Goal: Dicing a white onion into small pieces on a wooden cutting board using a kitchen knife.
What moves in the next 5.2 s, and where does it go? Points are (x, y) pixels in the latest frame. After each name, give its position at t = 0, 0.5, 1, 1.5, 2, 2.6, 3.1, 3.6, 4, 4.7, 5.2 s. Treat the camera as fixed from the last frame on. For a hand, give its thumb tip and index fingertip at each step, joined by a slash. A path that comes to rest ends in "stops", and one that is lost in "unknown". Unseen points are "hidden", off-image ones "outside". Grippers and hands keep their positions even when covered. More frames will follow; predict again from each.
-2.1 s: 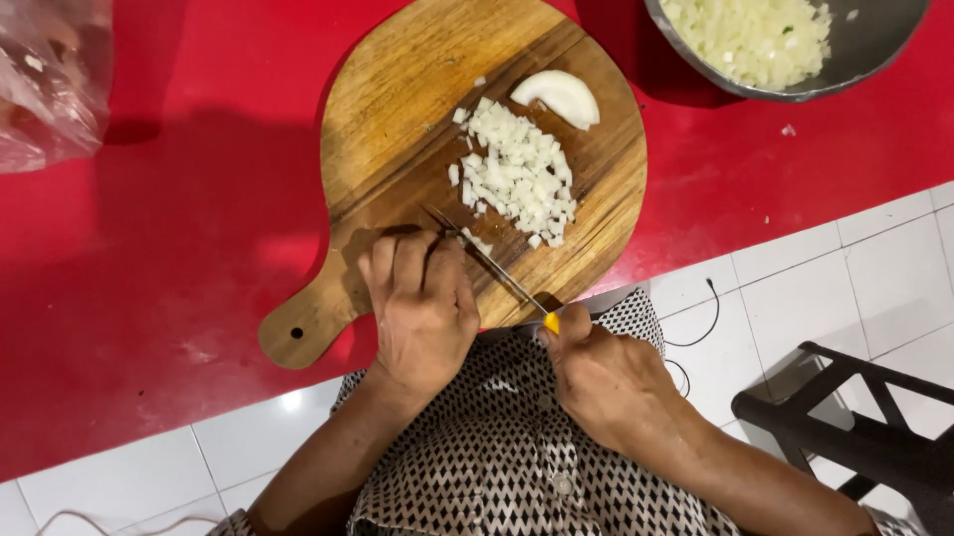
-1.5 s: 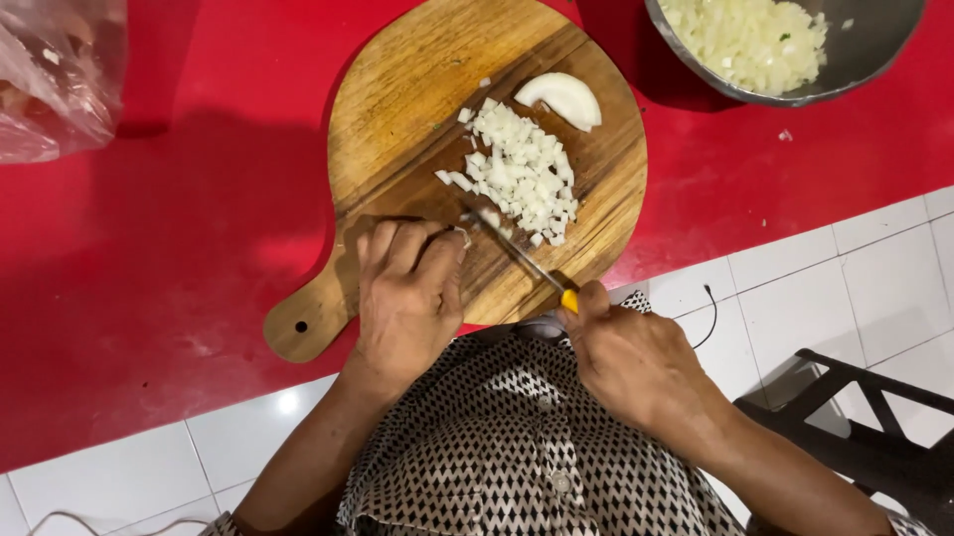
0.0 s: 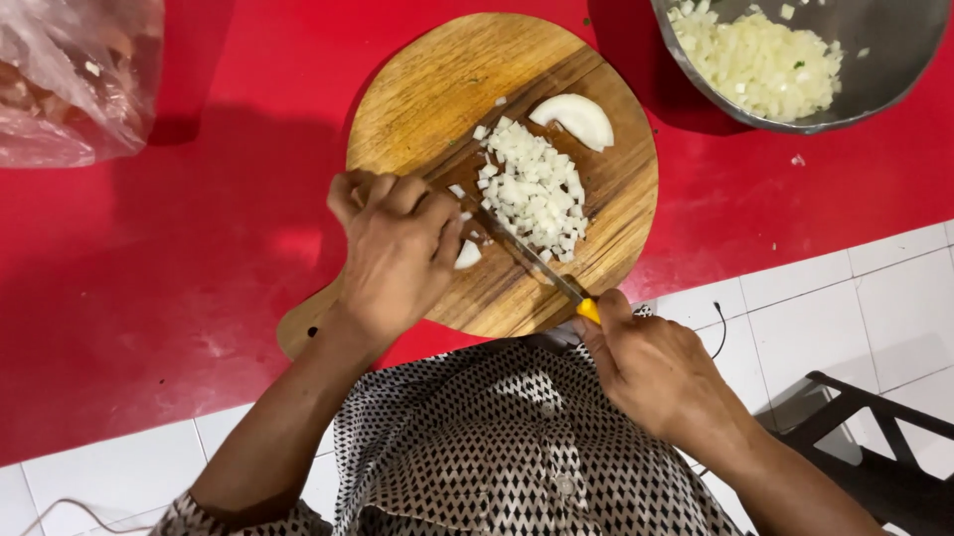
yellow-handled kitchen knife: (566, 289) (545, 279) (547, 304) (532, 298) (525, 305) (522, 309) (526, 310) (551, 295) (577, 282) (603, 313) (542, 317)
small white onion chunk: (467, 256) (467, 256) (473, 253) (474, 251) (478, 247) (476, 249) (488, 264) hidden hidden hidden hidden
curved white onion slice: (577, 116) (577, 116) (577, 116) (577, 116) (577, 116) (577, 116) (577, 116) (577, 116) (577, 116) (588, 138) (576, 90)
left hand: (456, 218)/(453, 222) (467, 219)/(461, 226) (474, 264)/(477, 258) (474, 257)/(475, 251) (458, 267)/(473, 256) (463, 257)/(472, 262) (455, 255)/(464, 258) (455, 226)/(457, 233) (542, 292)/(592, 241) (532, 128)/(618, 111) (580, 98)/(589, 96)
right hand: (578, 329)/(601, 314) (551, 314)/(574, 315) (556, 344)/(578, 334) (544, 334)/(559, 329) (534, 343)/(549, 331) (526, 345)/(540, 339) (545, 341)/(552, 345) (572, 326)/(591, 313) (593, 320)/(616, 286) (630, 355)/(649, 340) (576, 358)/(576, 327)

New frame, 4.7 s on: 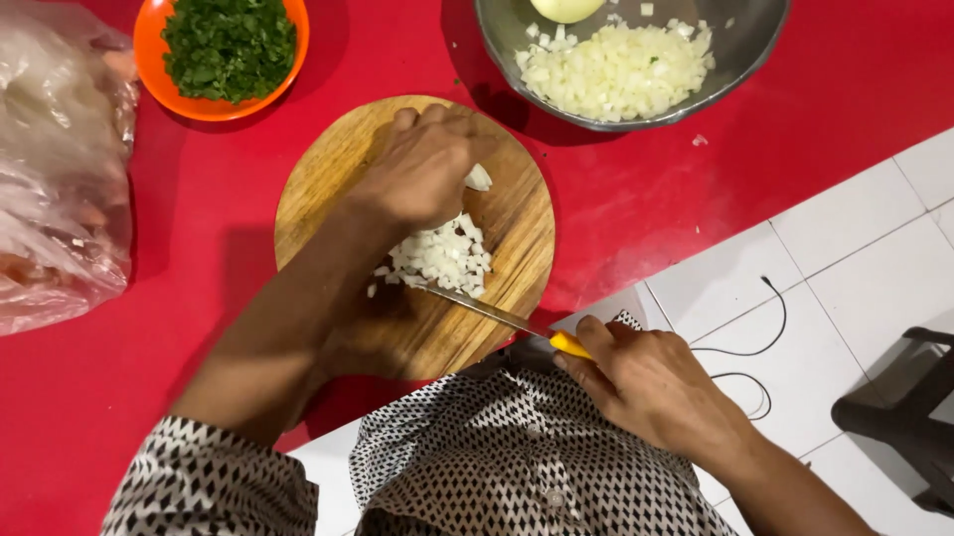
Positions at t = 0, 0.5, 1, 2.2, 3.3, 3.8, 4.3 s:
yellow-handled kitchen knife: (534, 329) (474, 346) (466, 285) (484, 292) (492, 299) (498, 296) (489, 304)
curved white onion slice: (474, 176) (442, 141) hidden (393, 281) (385, 298) (388, 308) (397, 304)
small oval onion core piece: hidden hidden hidden hidden hidden (336, 229) (312, 218)
left hand: (420, 182)/(500, 143) (449, 146)/(461, 141) (360, 263)/(344, 232) (375, 308)/(386, 285) (361, 275)/(365, 237) (343, 233)/(332, 201) (399, 323)/(381, 291)
right hand: (564, 365)/(586, 346) (510, 378)/(513, 347) (497, 325)/(509, 317) (511, 325)/(538, 322) (515, 333)/(539, 327) (523, 335)/(540, 315) (510, 340)/(531, 323)

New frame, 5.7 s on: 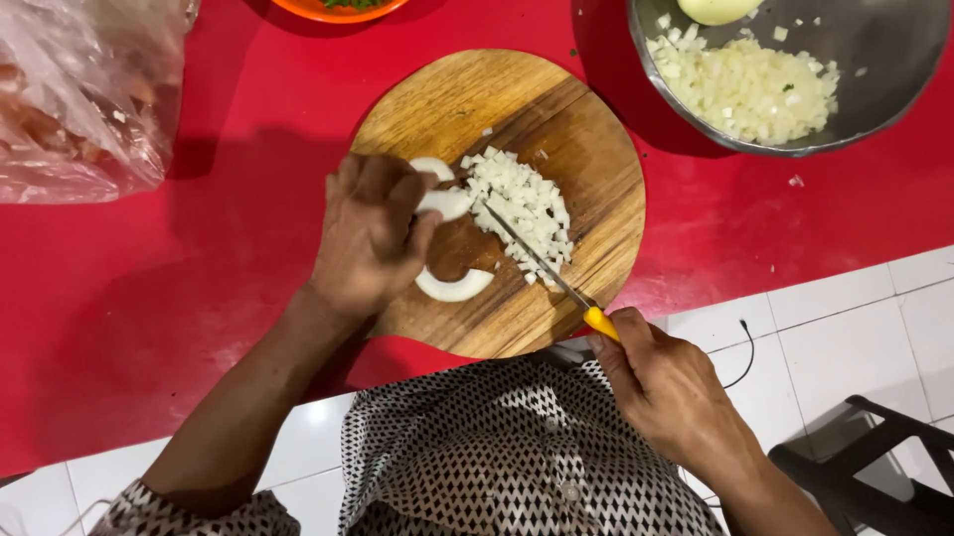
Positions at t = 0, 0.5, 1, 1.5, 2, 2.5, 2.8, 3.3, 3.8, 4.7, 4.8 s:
yellow-handled kitchen knife: (577, 298) (570, 313) (559, 322) (571, 287) (596, 320) (577, 327) (558, 313) (574, 328) (571, 331) (561, 324) (554, 324)
curved white onion slice: (453, 289) (493, 271) (473, 287) (505, 276) stops
half-moon white onion piece: (444, 204) (399, 186) stops
left hand: (433, 219)/(429, 187) (490, 287)/(495, 264) (462, 188)/(445, 186) (545, 318)/(558, 257) (501, 259)/(476, 215) (494, 295)/(504, 271) (494, 289)/(504, 271) (497, 288)/(502, 272) (495, 285)/(500, 274) (493, 279)/(497, 283) (494, 282)/(496, 282)
right hand: (596, 346)/(611, 330) (586, 361)/(604, 347) (576, 368)/(579, 367) (584, 329)/(589, 329) (615, 364)/(620, 351) (598, 374)/(616, 360) (578, 359)/(594, 342) (596, 375)/(611, 363) (594, 376)/(610, 365) (582, 364)/(599, 350) (573, 369)/(585, 355)

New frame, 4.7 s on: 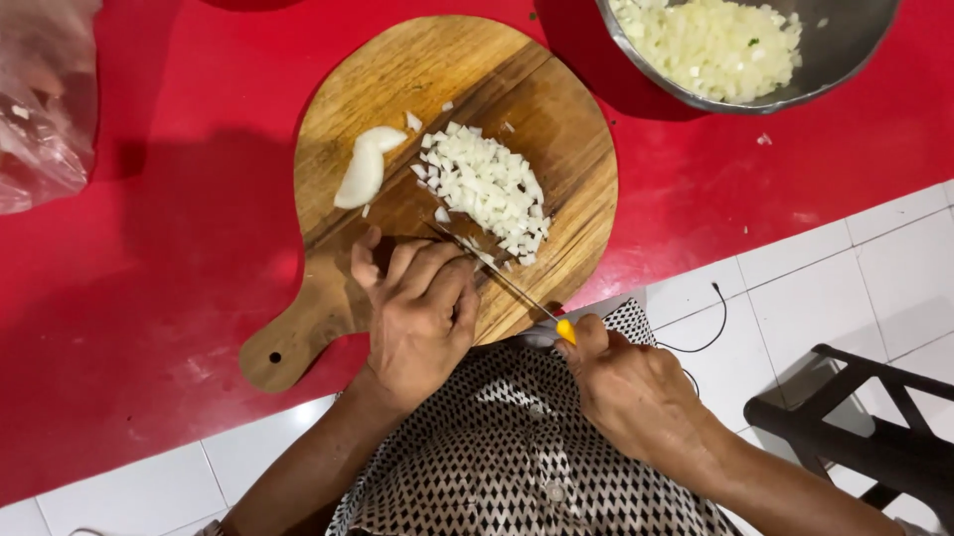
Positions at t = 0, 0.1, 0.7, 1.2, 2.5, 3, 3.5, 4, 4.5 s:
yellow-handled kitchen knife: (544, 311) (537, 312) (533, 318) (542, 288) (523, 306) (538, 314) (537, 288) (517, 299) (532, 319)
curved white onion slice: (481, 261) (479, 262) (470, 267) (476, 254) (469, 256) (465, 259) (460, 259) (465, 254) (469, 264)
left hand: (470, 271)/(474, 274) (471, 274)/(473, 273) (467, 272)/(469, 279) (474, 260)/(475, 265) (469, 266)/(471, 276) (455, 275)/(463, 273) (458, 270)/(463, 274) (463, 267)/(465, 274) (448, 272)/(455, 270)
right hand: (568, 350)/(584, 334) (559, 356)/(570, 340) (560, 357)/(568, 350) (567, 331)/(573, 320) (537, 339)/(551, 337) (561, 356)/(573, 357) (556, 331)/(567, 331) (533, 331)/(548, 330) (549, 358)/(565, 352)

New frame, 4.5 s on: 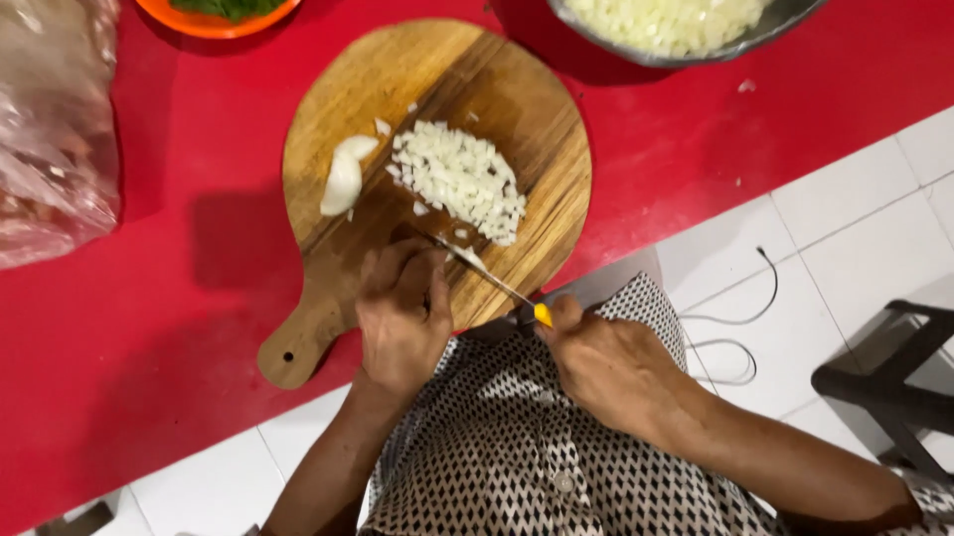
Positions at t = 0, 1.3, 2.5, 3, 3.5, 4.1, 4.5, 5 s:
yellow-handled kitchen knife: (522, 299) (518, 299) (514, 299) (492, 295) (504, 309) (500, 301) (519, 271) (521, 272)
curved white onion slice: (459, 255) (460, 259) (451, 250) (437, 251) (448, 260) hidden hidden hidden
half-moon white onion piece: (341, 185) (341, 185) (341, 185) (341, 185) (341, 185) (347, 181) (337, 187) (410, 254)
left hand: (435, 263)/(441, 260) (430, 262)/(439, 262) (423, 255)/(426, 261) (429, 254)/(431, 259) (422, 263)/(427, 260) (372, 201)/(339, 171) (341, 208)/(324, 173) (411, 277)/(406, 232)
right hand: (540, 335)/(560, 329) (556, 338)/(559, 330) (535, 335)/(548, 333) (512, 329)/(528, 322) (516, 349)/(533, 339) (517, 350)/(540, 341) (536, 306)/(553, 299) (539, 295)/(552, 290)

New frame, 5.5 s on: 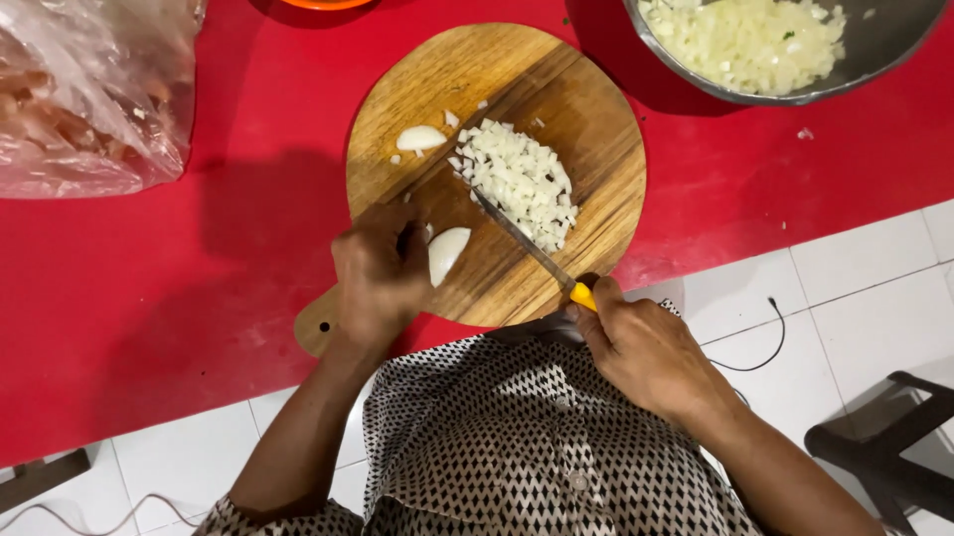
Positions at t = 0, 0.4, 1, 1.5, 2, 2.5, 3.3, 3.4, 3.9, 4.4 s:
yellow-handled kitchen knife: (563, 278) (564, 276) (556, 285) (532, 271) (556, 300) (544, 290) (547, 298) (536, 286) (569, 289) (555, 301)
half-moon white onion piece: (446, 253) (446, 253) (467, 243) (473, 241) stops
left hand: (418, 229)/(427, 213) (422, 246)/(420, 243) (458, 221)/(448, 225) (463, 223)/(450, 227) (470, 265)/(467, 240) (471, 263)/(472, 244) (476, 273)/(466, 248) (472, 272)/(463, 248) (486, 264)/(479, 243) (475, 263)/(475, 253)
right hand: (577, 308)/(590, 309) (579, 305)/(593, 315) (568, 315)/(588, 324) (533, 309)/(562, 305) (566, 340)/(587, 343) (547, 324)/(579, 320) (556, 326)/(583, 322) (543, 320)/(572, 315) (581, 322)/(599, 326) (569, 337)/(592, 334)

